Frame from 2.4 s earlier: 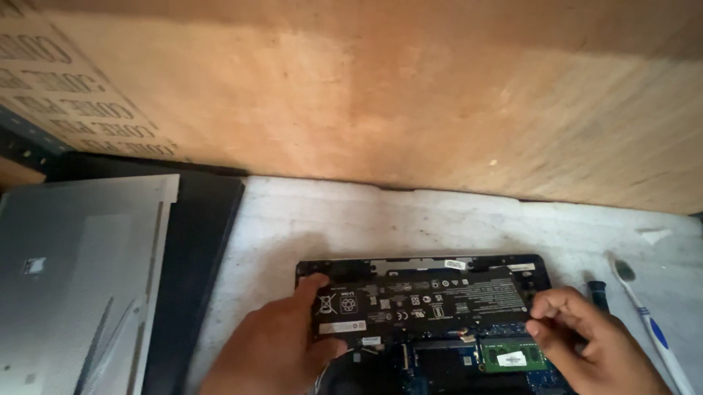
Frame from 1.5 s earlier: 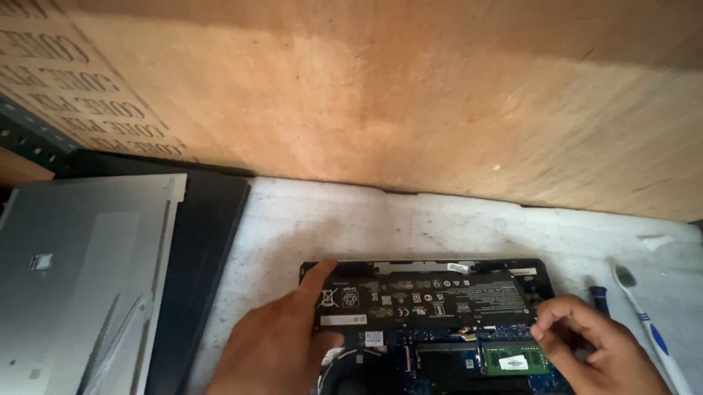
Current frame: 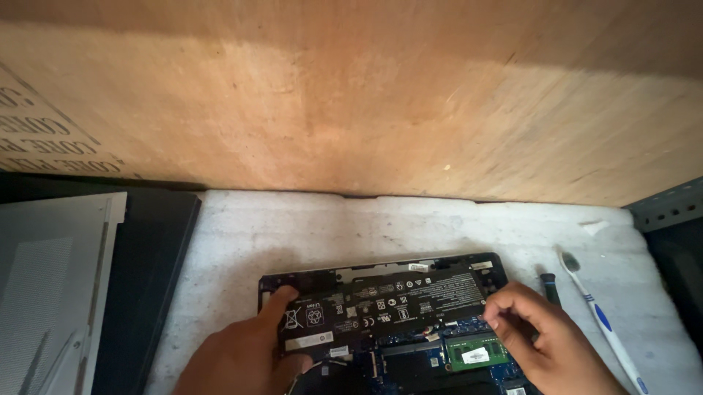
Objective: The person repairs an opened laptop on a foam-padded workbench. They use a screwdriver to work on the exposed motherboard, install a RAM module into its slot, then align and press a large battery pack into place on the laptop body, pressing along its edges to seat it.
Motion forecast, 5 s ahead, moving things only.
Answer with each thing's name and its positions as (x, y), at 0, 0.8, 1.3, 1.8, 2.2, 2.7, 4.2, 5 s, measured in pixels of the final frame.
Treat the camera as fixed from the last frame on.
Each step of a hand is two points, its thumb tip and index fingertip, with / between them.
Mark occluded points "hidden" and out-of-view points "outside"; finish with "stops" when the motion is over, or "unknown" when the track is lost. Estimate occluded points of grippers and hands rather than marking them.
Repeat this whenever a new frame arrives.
black laptop battery pack: (384, 309) (383, 306) (384, 307) (382, 305) (385, 302) (383, 302) (379, 299) (385, 289)
left hand: (306, 360)/(284, 288) (295, 360)/(285, 295) (298, 357)/(287, 283) (308, 357)/(282, 282) (309, 353)/(291, 281) (310, 357)/(289, 286) (300, 347)/(285, 277) (295, 338)/(273, 281)
right hand: (493, 327)/(489, 320) (493, 331)/(494, 326) (502, 330)/(503, 324) (484, 328)/(482, 312) (484, 323)/(481, 281) (483, 314)/(478, 278) (470, 316)/(474, 277) (479, 308)/(481, 270)

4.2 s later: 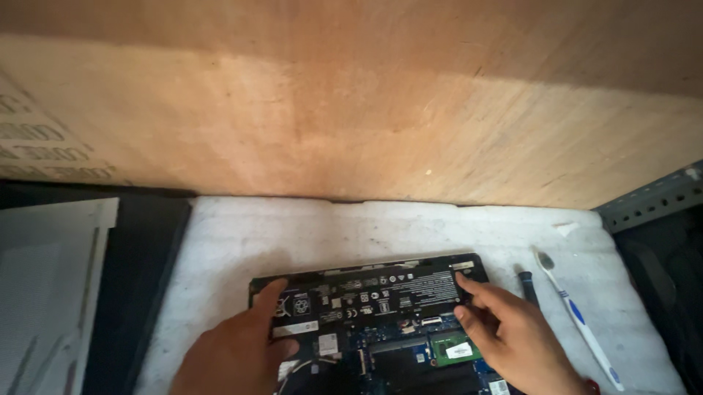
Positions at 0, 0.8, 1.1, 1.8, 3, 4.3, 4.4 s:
left hand: (289, 348)/(273, 281) (284, 338)/(262, 283) (273, 320)/(262, 289) (255, 332)/(260, 282) (303, 327)/(323, 282) (350, 330)/(346, 283) (351, 331)/(346, 281)
right hand: (452, 314)/(455, 277) (463, 309)/(463, 272) (464, 312)/(466, 279) (466, 303)/(467, 286) (523, 281)/(523, 270) (428, 345)/(421, 326) (426, 349)/(415, 328)

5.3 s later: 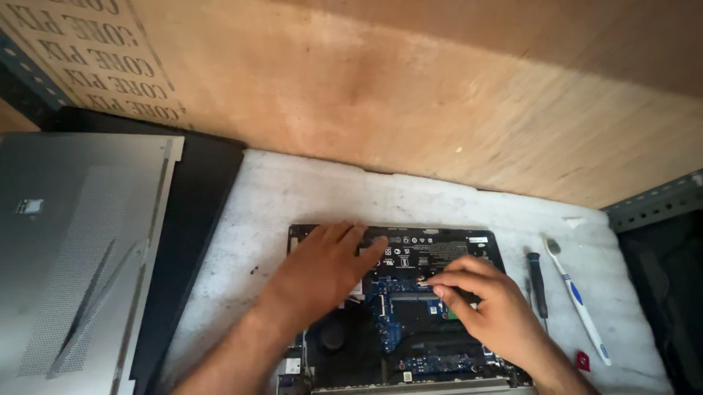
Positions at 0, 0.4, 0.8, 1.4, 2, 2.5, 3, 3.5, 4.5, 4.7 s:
right hand: (436, 292)/(431, 281) (431, 291)/(430, 281) (439, 283)/(439, 277) (425, 282)/(435, 271) (423, 281)/(439, 279) (429, 282)/(432, 283) (434, 289)/(434, 274) stops

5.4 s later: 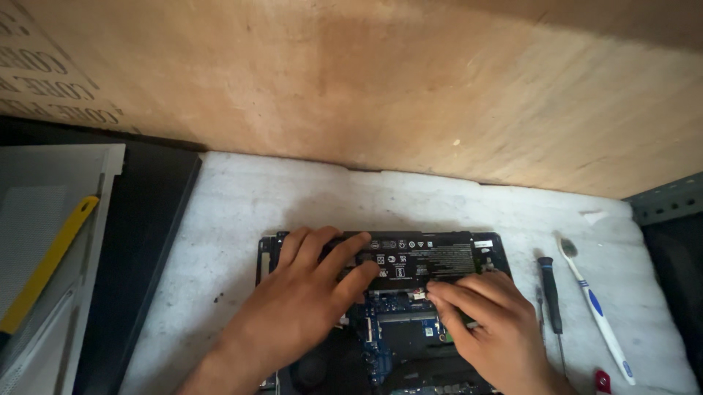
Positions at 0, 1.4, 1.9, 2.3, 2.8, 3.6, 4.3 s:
left hand: (346, 304)/(370, 266) (352, 299)/(365, 272) stops

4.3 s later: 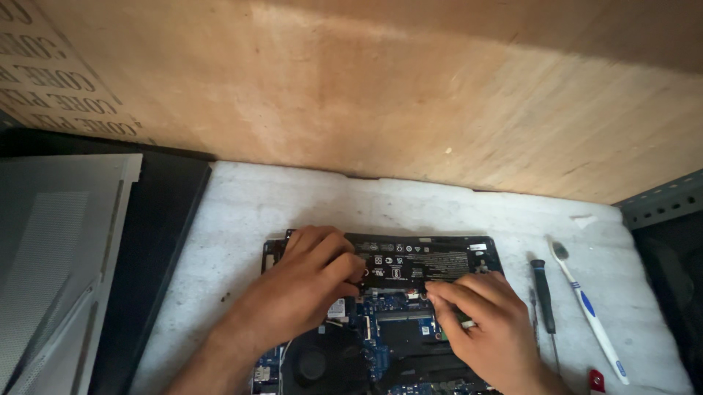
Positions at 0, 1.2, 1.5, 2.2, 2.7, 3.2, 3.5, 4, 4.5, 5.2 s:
left hand: (354, 296)/(358, 273) (351, 295)/(354, 271) (352, 294)/(352, 273) (353, 295)/(348, 276) (352, 293)/(350, 274) (353, 296)/(355, 274) (351, 295)/(355, 271) (351, 296)/(357, 272) (351, 298)/(358, 276) (330, 299)/(365, 281)
right hand: (436, 300)/(434, 285) (438, 297)/(437, 285) (447, 311)/(452, 248) (452, 301)/(459, 236) (452, 295)/(465, 234) (451, 299)/(461, 236) (450, 299)/(463, 235) (451, 299)/(464, 233) (452, 299)/(463, 234) (455, 302)/(463, 240)

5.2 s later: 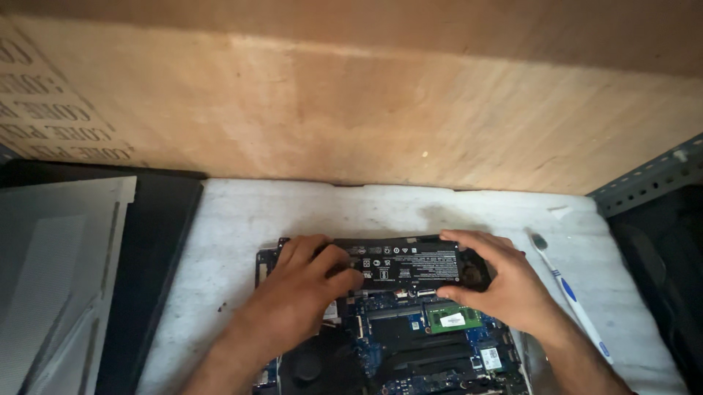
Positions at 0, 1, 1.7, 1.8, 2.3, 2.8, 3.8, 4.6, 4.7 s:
left hand: (323, 299)/(355, 280) (383, 325)/(395, 299) (389, 317)/(391, 294) (388, 315)/(394, 287) (376, 299)/(389, 262) (355, 296)/(358, 233) (370, 293)/(363, 234) stops
right hand: (443, 295)/(446, 236) (437, 294)/(437, 240) (440, 296)/(441, 243) (439, 296)/(440, 243) (438, 296)/(436, 246) (439, 295)/(435, 247) (442, 287)/(451, 223) stops

